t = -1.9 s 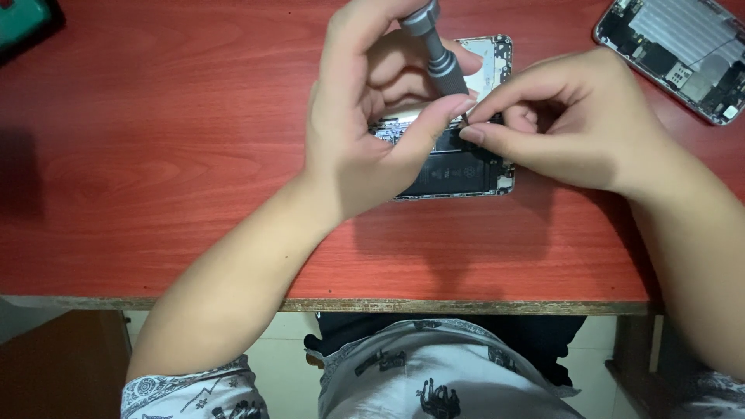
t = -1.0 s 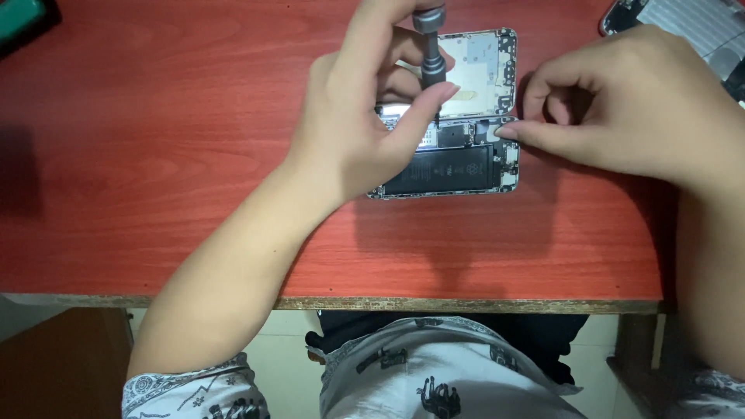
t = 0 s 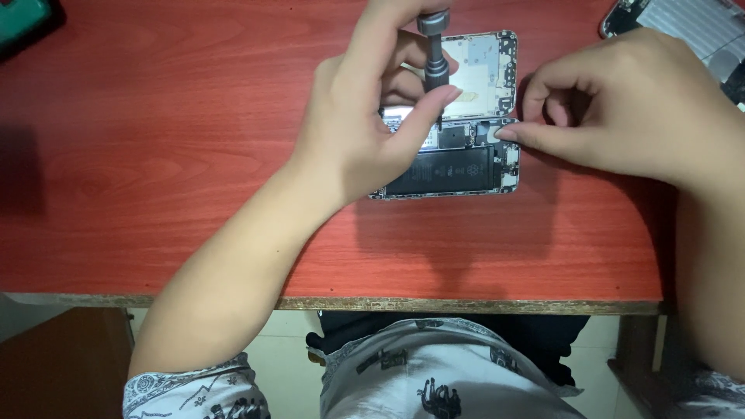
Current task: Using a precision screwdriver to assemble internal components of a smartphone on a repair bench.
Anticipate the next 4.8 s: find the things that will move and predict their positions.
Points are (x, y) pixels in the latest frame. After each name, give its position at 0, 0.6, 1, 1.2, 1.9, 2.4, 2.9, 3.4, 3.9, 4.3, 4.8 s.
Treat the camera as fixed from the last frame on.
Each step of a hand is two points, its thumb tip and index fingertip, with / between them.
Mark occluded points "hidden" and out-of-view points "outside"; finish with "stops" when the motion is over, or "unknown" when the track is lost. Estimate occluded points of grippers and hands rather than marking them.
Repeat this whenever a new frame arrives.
gray precision screwdriver: (436, 70) (445, 80) (455, 119) (463, 113) (446, 119) (455, 86) (459, 109) (447, 125) (456, 129) (459, 101) outside
left hand: (449, 93)/(438, 10) (454, 110)/(467, 23) (460, 108)/(468, 109) (450, 110)/(473, 105) (470, 116)/(460, 109) (455, 116)/(489, 30) (465, 125)/(493, 81) (458, 126)/(470, 116) (464, 124)/(470, 119) (454, 116)/(489, 77) (407, 21)/outside

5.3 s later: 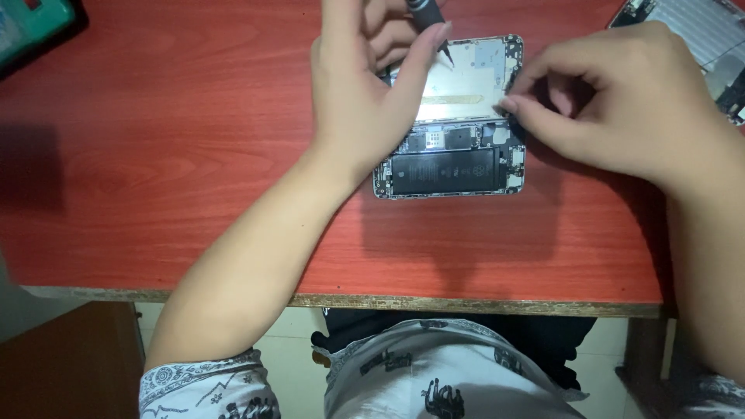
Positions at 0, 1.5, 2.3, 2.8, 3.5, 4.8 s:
gray precision screwdriver: (421, 7) (436, 25) (421, 17) (522, 131) (532, 138) (506, 90)
left hand: (442, 33)/outside (472, 57)/outside (455, 48)/outside (536, 147)/(560, 98) (556, 167)/(585, 156) (513, 113)/(528, 41)
right hand: (505, 108)/(521, 107) (478, 94)/(492, 93) (516, 125)/(554, 120) (543, 116)/(577, 126) (550, 123)/(554, 126) (524, 144)/(556, 122)

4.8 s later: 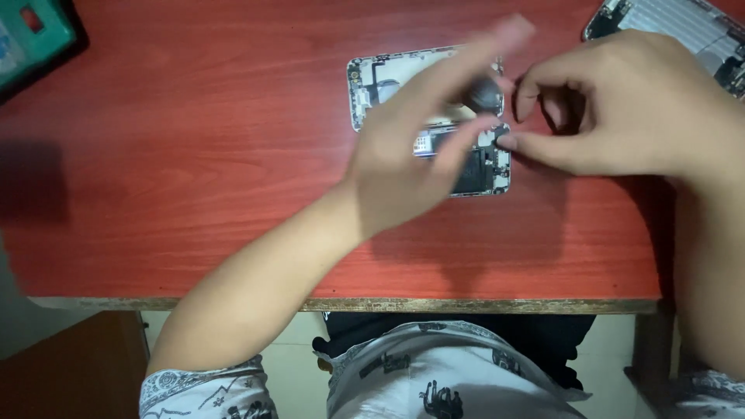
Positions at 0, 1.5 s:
gray precision screwdriver: (483, 93) (436, 93)
left hand: (493, 114)/(500, 46) (440, 111)/(449, 46)
right hand: (511, 144)/(541, 121) (491, 173)/(547, 131)

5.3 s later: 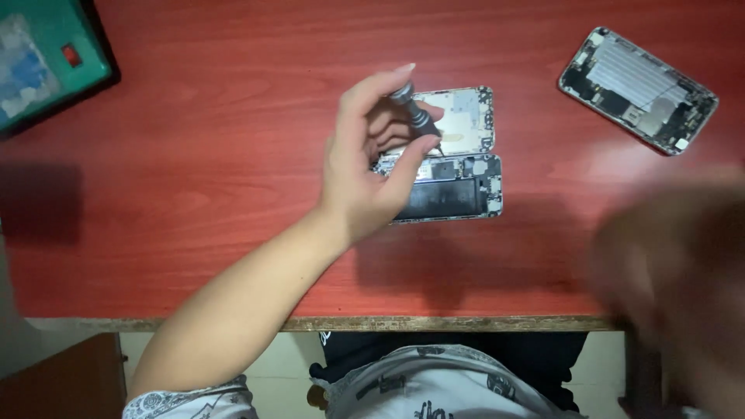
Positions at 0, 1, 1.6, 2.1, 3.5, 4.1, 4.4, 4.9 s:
gray precision screwdriver: (418, 118) (450, 130) (449, 127) (473, 160) (439, 99) (459, 126) (470, 134) (471, 135)
left hand: (434, 142)/(409, 76) (458, 150)/(454, 97) (459, 148)/(454, 96) (431, 180)/(499, 158) (457, 126)/(421, 64) (468, 152)/(454, 90) (477, 160)/(479, 96) (476, 159)/(480, 96)
right hand: (594, 210)/(603, 173) (489, 164)/(517, 165) (488, 164)/(517, 167) (512, 153)/(520, 164) (467, 161)/(476, 157) (492, 145)/(502, 144) (497, 160)/(507, 161) (492, 166)/(510, 163)

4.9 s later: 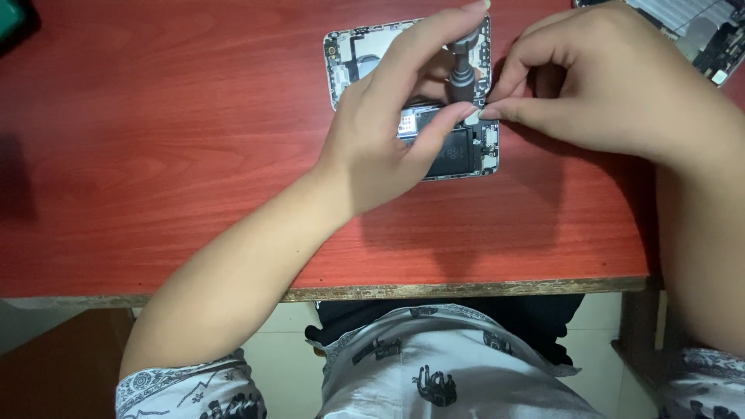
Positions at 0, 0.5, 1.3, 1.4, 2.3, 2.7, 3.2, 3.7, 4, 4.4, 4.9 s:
gray precision screwdriver: (462, 76) (455, 67) (460, 75) (462, 77) (477, 98) (437, 57) (439, 56) (433, 50) (430, 48) (438, 60) (495, 96)
left hand: (468, 107)/(472, 19) (465, 102)/(458, 9) (465, 111)/(474, 26) (450, 127)/(497, 91) (470, 116)/(498, 61) (451, 85)/outside (455, 87)/outside (450, 82)/outside (450, 80)/outside (456, 89)/(425, 14) (498, 117)/(514, 60)
right hand: (489, 115)/(511, 111) (489, 116)/(511, 110) (492, 113)/(506, 114) (507, 108)/(513, 115) (494, 111)/(511, 112) (480, 121)/(486, 116) (467, 120)/(475, 117) (478, 99)/(480, 98) (466, 101)/(474, 101) (494, 78)/(497, 79) (516, 96)/(526, 103)

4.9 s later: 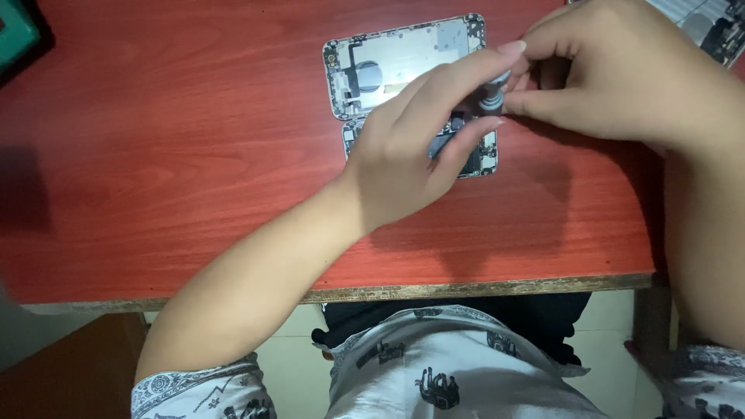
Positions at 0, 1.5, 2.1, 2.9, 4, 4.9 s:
gray precision screwdriver: (490, 98) (488, 81) (431, 39) (426, 41) (471, 86) hidden
left hand: (494, 118)/(507, 63) (493, 108)/(497, 28) (458, 76)/outside (452, 74)/outside (482, 112)/(475, 32) (460, 165)/(544, 147)
right hand: (513, 98)/(523, 104) (508, 103)/(519, 102) (482, 101)/(495, 100) (479, 100)/(485, 96) (494, 89)/(506, 86) (519, 109)/(509, 109)

